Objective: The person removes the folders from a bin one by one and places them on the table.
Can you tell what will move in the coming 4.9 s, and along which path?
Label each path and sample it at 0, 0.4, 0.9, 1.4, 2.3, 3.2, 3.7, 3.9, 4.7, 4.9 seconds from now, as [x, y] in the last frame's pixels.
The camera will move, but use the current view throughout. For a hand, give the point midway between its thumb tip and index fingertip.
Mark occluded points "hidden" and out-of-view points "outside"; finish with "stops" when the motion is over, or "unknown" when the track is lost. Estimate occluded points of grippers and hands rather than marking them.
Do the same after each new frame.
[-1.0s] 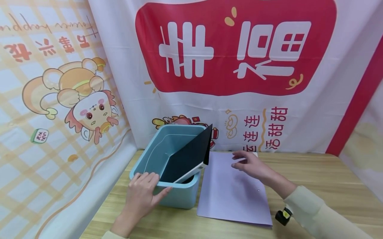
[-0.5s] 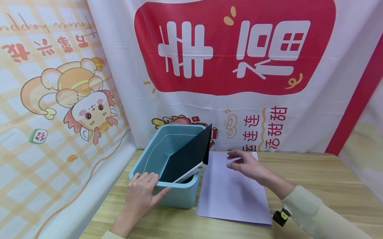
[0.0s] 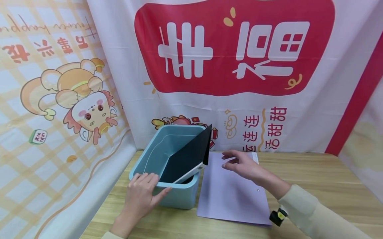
black folder: [189, 158] [189, 158] [189, 158] [189, 158] [188, 158] [186, 156] [184, 155] [183, 154] stops
right hand: [219, 159] [216, 160] [212, 160] [208, 161] [200, 161] [193, 156] [187, 153] [183, 151] stops

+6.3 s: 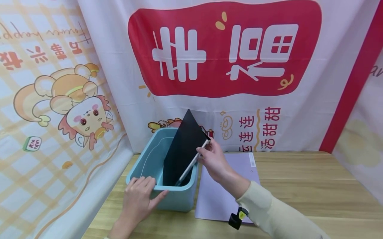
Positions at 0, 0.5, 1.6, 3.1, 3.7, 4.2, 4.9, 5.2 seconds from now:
black folder: [184, 150] [186, 147] [191, 144] [198, 142] [204, 141] [208, 142] [214, 143] [218, 144]
right hand: [196, 143] [200, 139] [213, 128] [229, 119] [237, 117] [241, 117] [248, 116] [252, 115]

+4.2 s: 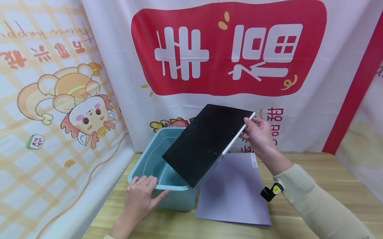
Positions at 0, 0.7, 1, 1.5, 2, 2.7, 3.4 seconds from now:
black folder: [208, 142] [215, 144] [219, 144] [225, 145] [230, 149] [236, 151] hidden
right hand: [242, 117] [249, 117] [253, 116] [260, 116] [264, 117] [269, 120] unknown

